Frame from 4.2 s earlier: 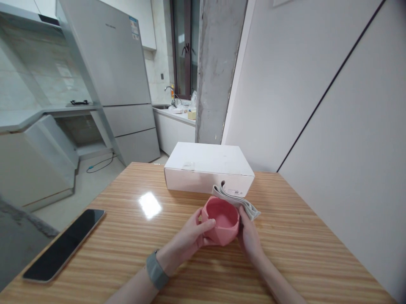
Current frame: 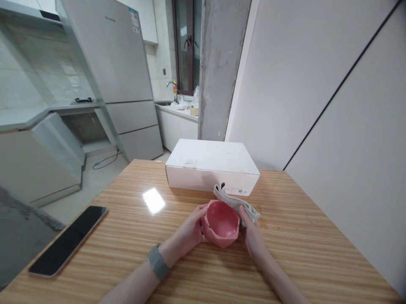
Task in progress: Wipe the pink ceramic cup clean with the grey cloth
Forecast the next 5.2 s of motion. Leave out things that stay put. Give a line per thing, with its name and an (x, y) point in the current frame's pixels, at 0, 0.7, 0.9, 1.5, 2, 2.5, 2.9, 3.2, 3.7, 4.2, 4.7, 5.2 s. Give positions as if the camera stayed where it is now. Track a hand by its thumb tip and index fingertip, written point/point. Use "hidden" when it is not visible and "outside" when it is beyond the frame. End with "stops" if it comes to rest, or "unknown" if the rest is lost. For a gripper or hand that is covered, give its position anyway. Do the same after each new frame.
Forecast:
pink faceted ceramic cup: (221, 224) (219, 224) (219, 220) (221, 221) (222, 222) (221, 222) (222, 219) (224, 227) (220, 215) (220, 223) (218, 214) (224, 220)
left hand: (210, 206)/(216, 206) (208, 206)/(214, 212) (206, 204)/(213, 210) (210, 209)/(214, 213) (207, 205)/(216, 214) (207, 204)/(215, 213) (208, 207)/(212, 207) (212, 214)/(217, 214) (210, 213)/(213, 208) (204, 204)/(216, 212) (206, 212)/(209, 205) (208, 207)/(219, 207)

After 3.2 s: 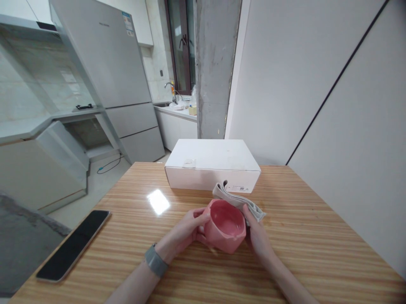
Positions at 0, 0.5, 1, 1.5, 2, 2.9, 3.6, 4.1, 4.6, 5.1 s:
pink faceted ceramic cup: (225, 226) (221, 214) (222, 222) (219, 213) (226, 219) (228, 220) (215, 208) (219, 214) (214, 213) (223, 211)
folded grey cloth: (239, 202) (241, 201) (240, 203) (241, 201) (242, 199) (236, 192) (240, 203) (241, 206) (239, 211) (240, 202)
left hand: (212, 213)/(219, 213) (211, 212)/(214, 207) (205, 204)/(217, 211) (207, 211)/(210, 204) (209, 206)/(220, 206) (209, 210)/(224, 209) (200, 199)/(215, 196) (206, 206)/(216, 202) (203, 201)/(211, 200) (209, 208)/(213, 197)
right hand: (243, 202)/(234, 200) (242, 202)/(233, 199) (241, 204)/(229, 201) (244, 201)/(233, 196) (245, 203)/(234, 198) (245, 199)/(230, 199) (241, 206)/(235, 197) (244, 203)/(232, 197) (235, 215)/(233, 204) (247, 201)/(233, 197)

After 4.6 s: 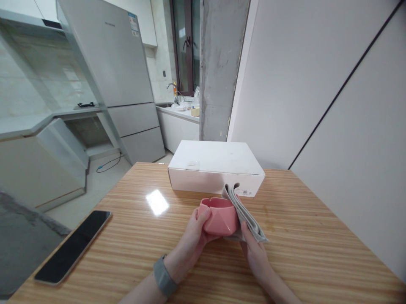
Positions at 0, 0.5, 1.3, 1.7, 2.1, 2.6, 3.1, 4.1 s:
pink faceted ceramic cup: (219, 217) (228, 215) (221, 217) (228, 214) (226, 218) (225, 222) (226, 219) (228, 219)
folded grey cloth: (244, 216) (245, 207) (245, 214) (249, 211) (248, 212) stops
left hand: (208, 205)/(215, 204) (214, 212)/(217, 201) (212, 211)/(206, 198) (213, 212)/(218, 202) (212, 214)/(215, 200) (221, 220)/(208, 200) (216, 213)/(222, 208) (213, 213)/(219, 202)
right hand: (240, 220)/(238, 208) (253, 206)/(238, 202) (245, 215)/(240, 206) (255, 207)/(241, 200) (253, 211)/(240, 202) (248, 214)/(239, 203) (249, 208)/(236, 202) (252, 208)/(237, 202)

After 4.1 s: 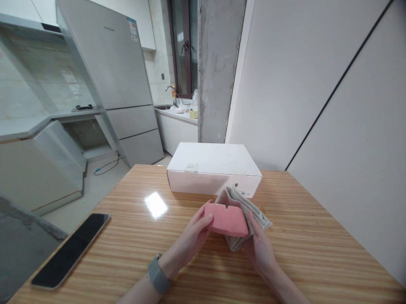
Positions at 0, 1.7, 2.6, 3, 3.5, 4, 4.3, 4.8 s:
pink faceted ceramic cup: (226, 220) (219, 218) (227, 229) (221, 223) (228, 224) (227, 227) (223, 219) (227, 228)
left hand: (212, 214)/(217, 203) (216, 220)/(209, 201) (222, 230)/(217, 204) (222, 226)/(210, 200) (215, 219)/(212, 201) (220, 229)/(217, 203) (212, 211)/(216, 209) (218, 221)/(226, 215)

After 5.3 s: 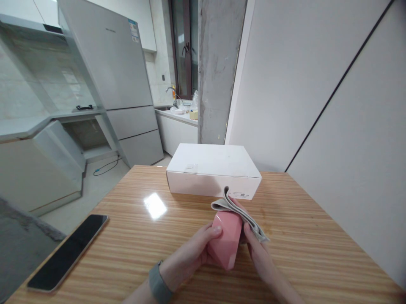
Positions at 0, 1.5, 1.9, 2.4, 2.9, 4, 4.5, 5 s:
pink faceted ceramic cup: (225, 239) (224, 236) (228, 234) (222, 235) (229, 234) (227, 230) stops
left hand: (220, 227)/(231, 228) (224, 232)/(220, 212) (235, 262)/(215, 207) (222, 234)/(214, 209) (238, 259)/(215, 205) (236, 258)/(214, 204) (234, 254)/(216, 210) (229, 249)/(218, 206)
right hand: (242, 220)/(232, 208) (239, 220)/(226, 211) (243, 215)/(228, 211) (241, 223)/(230, 213) (246, 212)/(227, 209) (245, 212)/(229, 204) (245, 219)/(232, 211) (242, 218)/(230, 210)

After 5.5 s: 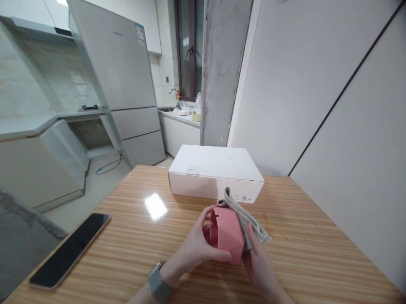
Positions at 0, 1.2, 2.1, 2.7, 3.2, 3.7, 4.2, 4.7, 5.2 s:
left hand: (231, 262)/(219, 208) (235, 254)/(220, 211) (241, 261)/(214, 207) (229, 239)/(214, 213) (238, 265)/(216, 208) (229, 240)/(214, 212) (238, 259)/(216, 209) (222, 232)/(219, 214) (233, 250)/(212, 209)
right hand: (247, 221)/(232, 214) (249, 222)/(233, 211) (251, 219)/(236, 208) (244, 224)/(232, 209) (249, 218)/(234, 209) (242, 228)/(230, 212) (251, 218)/(235, 207) (241, 232)/(233, 213) (250, 218)/(236, 206)

